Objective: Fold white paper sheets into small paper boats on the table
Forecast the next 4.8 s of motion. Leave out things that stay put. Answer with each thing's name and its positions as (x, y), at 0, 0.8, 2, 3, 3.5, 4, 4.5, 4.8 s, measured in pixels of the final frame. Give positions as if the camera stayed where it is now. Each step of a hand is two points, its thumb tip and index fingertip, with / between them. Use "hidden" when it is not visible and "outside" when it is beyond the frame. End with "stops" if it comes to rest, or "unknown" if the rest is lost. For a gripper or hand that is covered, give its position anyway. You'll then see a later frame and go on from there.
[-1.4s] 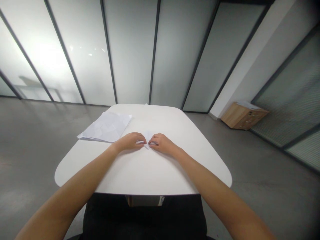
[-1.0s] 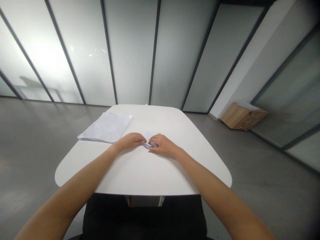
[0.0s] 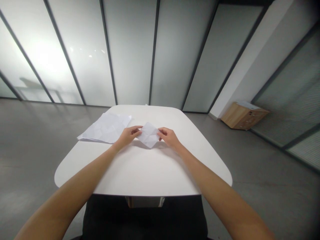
folded white paper boat: (149, 135) (147, 140) (147, 141) (148, 141) (147, 140) (149, 142) (145, 139) (147, 137)
left hand: (142, 132)/(143, 128) (138, 139)/(142, 137) (136, 139)/(142, 140) (146, 145)/(145, 140) (144, 145)/(146, 136) (147, 137)/(148, 133) (147, 138)/(146, 134) (144, 135)/(144, 128)
right hand: (157, 133)/(156, 132) (157, 140)/(156, 141) (159, 140)/(154, 140) (148, 145)/(148, 136) (149, 145)/(146, 134) (152, 138)/(151, 138) (150, 138)/(152, 137) (153, 136)/(154, 133)

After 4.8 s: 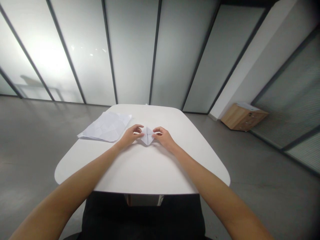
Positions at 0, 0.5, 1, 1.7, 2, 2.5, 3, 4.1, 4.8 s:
folded white paper boat: (147, 136) (147, 138) (147, 141) stops
left hand: (144, 135)/(143, 128) (143, 137)/(142, 131) (142, 139)/(143, 140) (144, 141)/(143, 140) (143, 140)/(145, 136) (139, 139)/(144, 135) (137, 142)/(143, 143) (144, 146)/(146, 140) (145, 141)/(146, 142)
right hand: (152, 136)/(154, 132) (153, 139)/(152, 134) (153, 140)/(150, 139) (148, 142)/(147, 134) (151, 141)/(148, 134) (155, 140)/(150, 137) (157, 142)/(152, 143) (149, 145)/(147, 145) (148, 148)/(147, 142)

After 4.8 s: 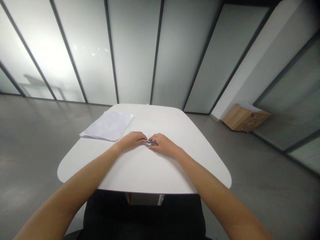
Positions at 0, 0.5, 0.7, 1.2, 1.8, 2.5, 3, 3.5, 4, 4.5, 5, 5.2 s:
folded white paper boat: (149, 142) (148, 140) (148, 139) (150, 136) (149, 140) stops
left hand: (146, 141)/(147, 142) (146, 142)/(147, 140) (145, 141)/(147, 139) (147, 135)/(148, 133) (145, 138)/(147, 136) (142, 140)/(146, 137) (145, 140)/(147, 137) (141, 138)/(147, 138) (144, 140)/(146, 140) (148, 141)/(146, 140) (148, 142)/(148, 136) (148, 142)/(149, 136)
right hand: (150, 148)/(148, 142) (153, 142)/(150, 141) (153, 140)/(150, 139) (154, 135)/(153, 135) (155, 139)/(152, 138) (156, 141)/(153, 140) (154, 141)/(152, 138) (156, 139)/(152, 139) (154, 140)/(152, 141) (151, 141)/(151, 139) (150, 141)/(148, 137) (150, 141)/(148, 136)

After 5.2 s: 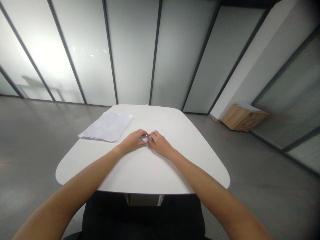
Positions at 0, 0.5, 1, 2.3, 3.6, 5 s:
left hand: (147, 143)/(148, 136) (147, 139)/(146, 133) (147, 141)/(147, 129) (147, 137)/(147, 133) (148, 138)/(147, 138) (138, 130)/(141, 131)
right hand: (149, 141)/(147, 137) (149, 139)/(151, 138) (149, 140)/(149, 132) (148, 141)/(147, 137) (149, 137)/(148, 134) (155, 134)/(157, 134)

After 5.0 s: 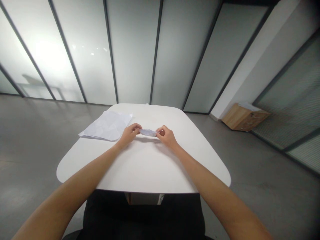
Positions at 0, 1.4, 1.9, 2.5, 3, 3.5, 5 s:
folded white paper boat: (147, 133) (148, 134) (147, 132) (148, 134) (184, 120) (190, 122) (190, 122)
white paper sheet: (107, 125) (107, 125) (107, 125) (107, 125) (107, 125) (106, 124) (145, 137)
left hand: (139, 129)/(141, 129) (149, 137)/(146, 129) (141, 131)/(141, 128) (138, 133)/(143, 128) (131, 128)/(134, 127) (129, 134)/(128, 127) (138, 144)/(138, 132)
right hand: (156, 133)/(158, 133) (151, 137)/(152, 134) (155, 137)/(153, 136) (157, 136)/(154, 135) (190, 122)/(188, 122) (194, 124)/(193, 124) (156, 142)/(156, 132)

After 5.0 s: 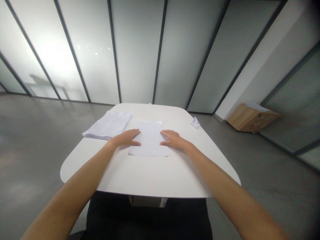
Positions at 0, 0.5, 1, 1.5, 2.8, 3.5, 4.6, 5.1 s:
left hand: (141, 145)/(141, 132) (138, 146)/(141, 133) (139, 136)/(138, 127) (138, 134)/(133, 119) (136, 124)/(140, 132) (141, 139)/(144, 140) (142, 137)/(138, 127) (143, 138)/(144, 123)
right hand: (160, 143)/(160, 133) (165, 146)/(164, 135) (165, 137)/(167, 135) (168, 137)/(167, 130) (170, 138)/(165, 137) (163, 140)/(162, 136) (163, 151)/(160, 139) (158, 142)/(156, 137)

